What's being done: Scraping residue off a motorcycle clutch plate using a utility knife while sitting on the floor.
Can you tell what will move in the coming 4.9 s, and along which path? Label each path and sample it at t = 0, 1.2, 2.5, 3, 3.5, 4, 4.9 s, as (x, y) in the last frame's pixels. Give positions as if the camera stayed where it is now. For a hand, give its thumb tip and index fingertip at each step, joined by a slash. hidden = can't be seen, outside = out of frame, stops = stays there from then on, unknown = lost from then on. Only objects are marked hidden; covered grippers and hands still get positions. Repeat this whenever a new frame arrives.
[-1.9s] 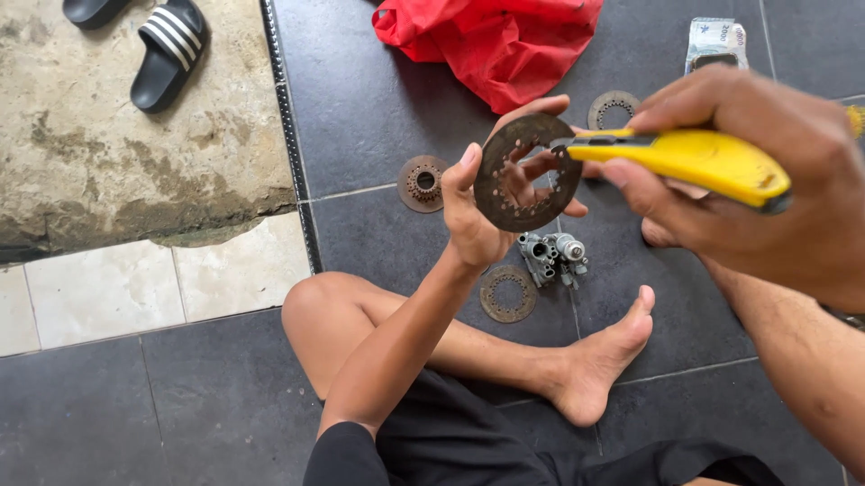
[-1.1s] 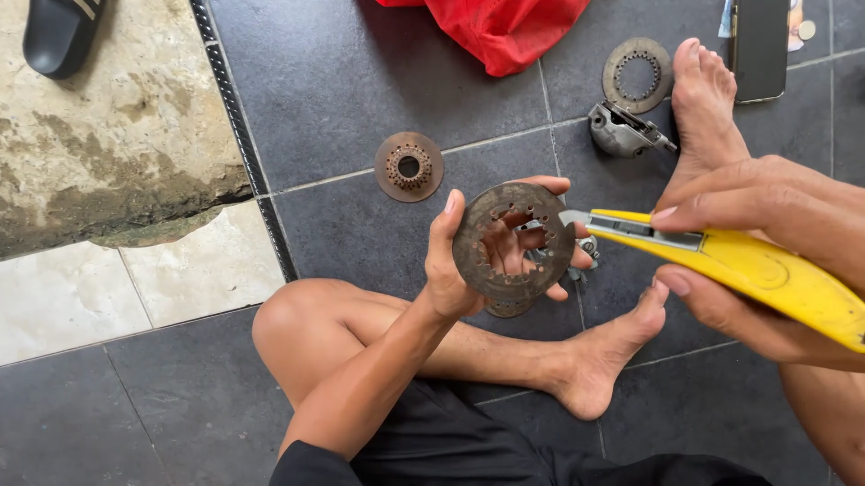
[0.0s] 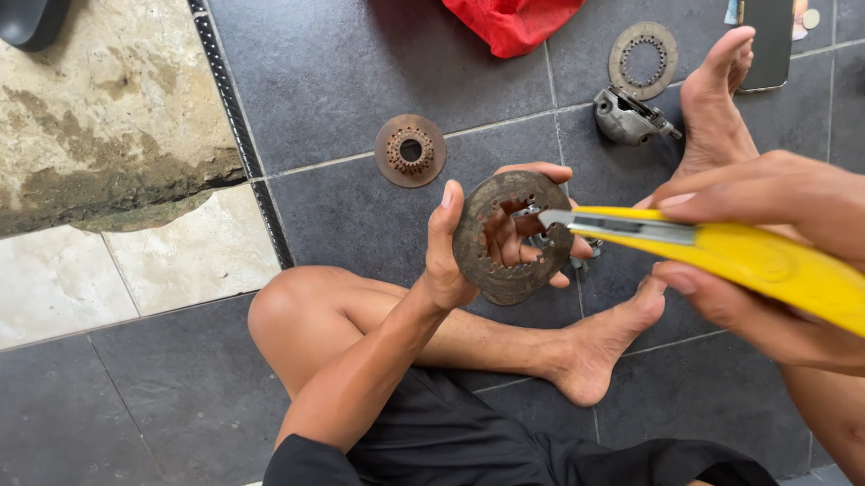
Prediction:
dark metal clutch plate: (514, 232) (515, 229) (505, 218) (505, 220) (507, 219) (515, 215) (512, 212)
yellow utility knife: (723, 252) (681, 251) (659, 229) (658, 256) (652, 256) (632, 258) (632, 248)
left hand: (456, 182)/(559, 169) (456, 175)/(559, 167) (451, 175)/(549, 157) (452, 175)/(551, 161) (457, 177)/(554, 160) (472, 180)/(552, 152) (466, 176)/(547, 148)
right hand: (675, 278)/(684, 199) (640, 292)/(667, 226) (672, 299)/(664, 252) (678, 310)/(669, 260) (652, 293)/(669, 257) (624, 272)/(645, 246) (621, 268)/(648, 234)

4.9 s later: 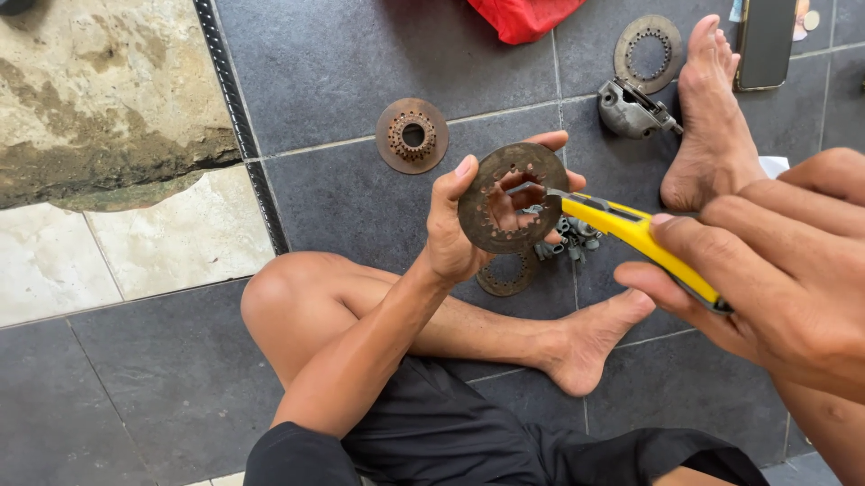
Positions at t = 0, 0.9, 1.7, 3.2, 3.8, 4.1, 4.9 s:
left hand: (468, 160)/(550, 134) (465, 160)/(553, 137) (470, 163)/(560, 146) (461, 150)/(552, 134) (467, 152)/(558, 141) (469, 155)/(559, 144) (480, 161)/(566, 151)
right hand: (626, 258)/(655, 224) (630, 249)/(650, 229) (634, 265)/(661, 224) (640, 264)/(641, 235) (637, 268)/(647, 239) (633, 276)/(648, 241) (640, 264)/(641, 214)

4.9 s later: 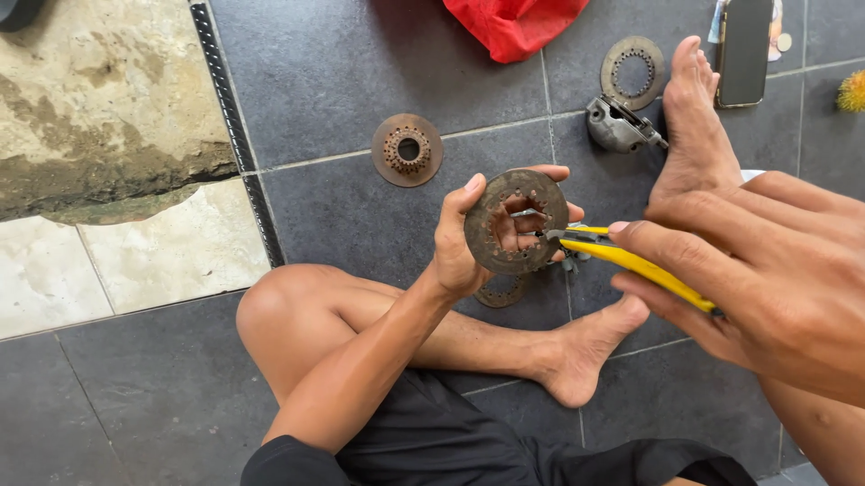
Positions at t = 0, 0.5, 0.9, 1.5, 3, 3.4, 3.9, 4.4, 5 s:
dark metal clutch plate: (516, 221) (519, 221) (510, 217) (521, 224) (524, 232) (523, 228) (528, 236) (524, 229) (525, 220)
yellow utility knife: (635, 258) (632, 256) (642, 256) (649, 253) (660, 250) (649, 229) (657, 257) (641, 244) (619, 247)
left hand: (477, 180)/(559, 170) (476, 177)/(559, 167) (467, 176)/(552, 161) (482, 178)/(568, 170) (488, 183)/(576, 185) (486, 181)/(574, 185) (496, 186)/(580, 191) (491, 181)/(575, 184) (493, 178)/(565, 168)
right hand: (631, 279)/(631, 232) (635, 275)/(629, 230) (642, 277)/(638, 235) (633, 285)/(651, 241) (653, 268)/(660, 213) (644, 270)/(656, 223) (636, 290)/(678, 249) (639, 260)/(638, 224) (603, 262)/(638, 239)

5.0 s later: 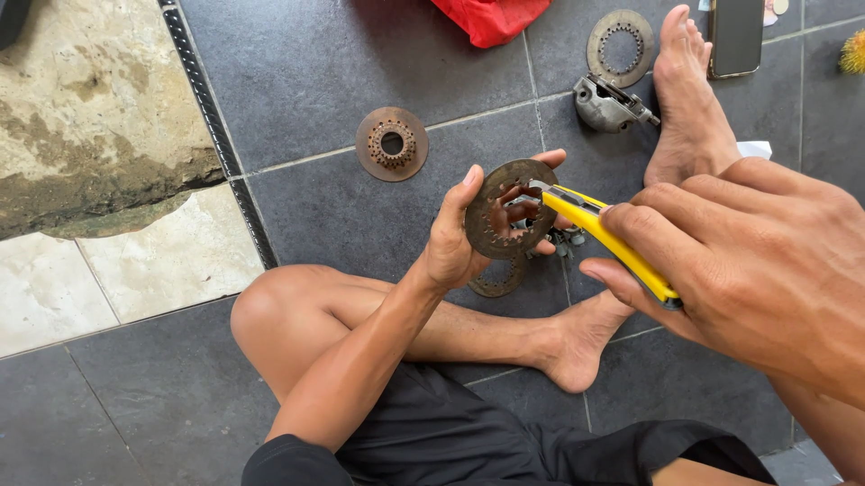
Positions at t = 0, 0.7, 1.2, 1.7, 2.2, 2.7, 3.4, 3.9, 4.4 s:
dark metal clutch plate: (512, 209) (506, 207) (488, 179) (494, 198) (485, 201) (483, 203) (491, 209) stops
yellow utility knife: (607, 234) (617, 194) (613, 187) (627, 207) (618, 220) (616, 224) (615, 198) (610, 211) (611, 202)
left hand: (476, 169)/(552, 153) (463, 171)/(554, 152) (429, 130)/(524, 103) (442, 163)/(538, 132) (432, 161)/(532, 140) (423, 159)/(530, 143) (424, 159)/(536, 149) (440, 164)/(540, 150) (441, 164)/(540, 150)
right hand: (591, 250)/(626, 224) (636, 210)/(627, 174) (626, 216)/(639, 156) (643, 239)/(645, 204) (634, 238)/(638, 212) (626, 231)/(644, 208) (637, 215)/(644, 195) (618, 228)/(621, 194) (619, 228)/(631, 200)

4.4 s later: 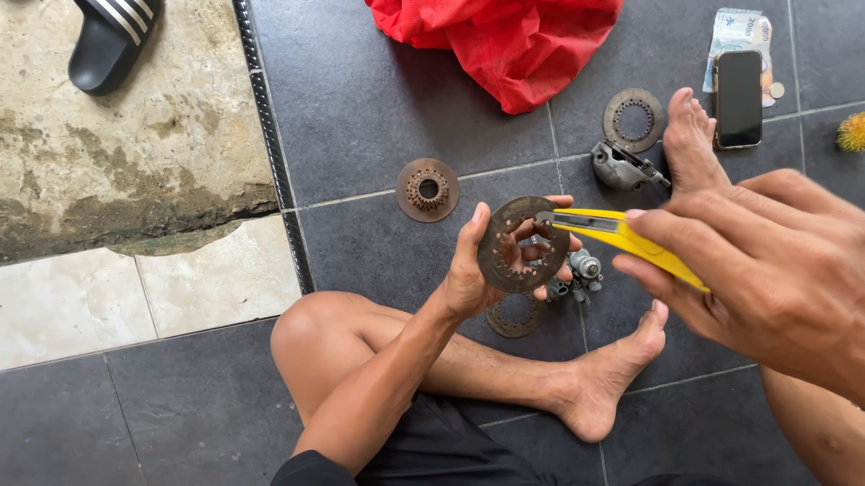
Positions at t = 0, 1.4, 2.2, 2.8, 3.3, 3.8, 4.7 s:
yellow utility knife: (629, 236) (623, 229) (626, 243) (628, 244) (628, 259) (629, 245) (652, 232)
right hand: (636, 259)/(646, 234) (626, 260)/(642, 232) (624, 252)/(649, 232) (634, 251)/(647, 230) (622, 261)/(646, 246) (635, 253)/(635, 240) (655, 249)/(666, 220)

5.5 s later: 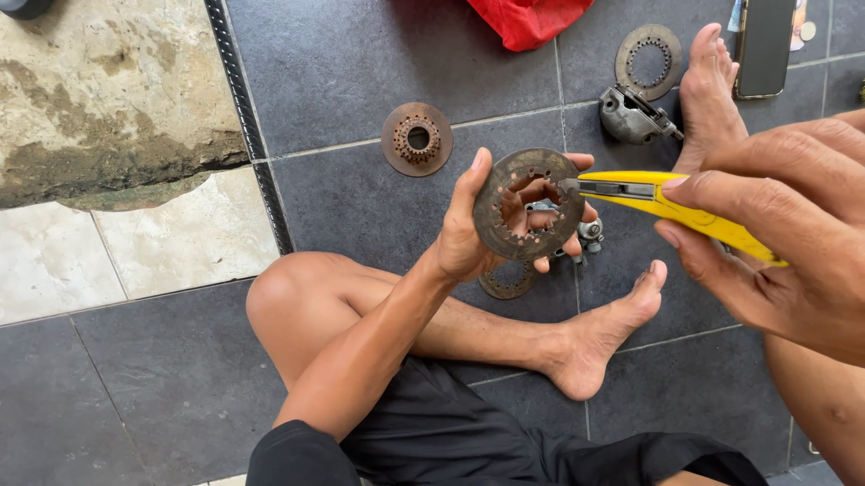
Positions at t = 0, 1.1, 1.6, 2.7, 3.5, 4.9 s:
yellow utility knife: (676, 203) (668, 200) (666, 202) (665, 192) (664, 207) (658, 190)
right hand: (680, 223)/(690, 192) (668, 238)/(689, 196) (659, 236)/(689, 196) (664, 232)/(706, 185) (664, 227)/(696, 184) (666, 235)/(684, 186)

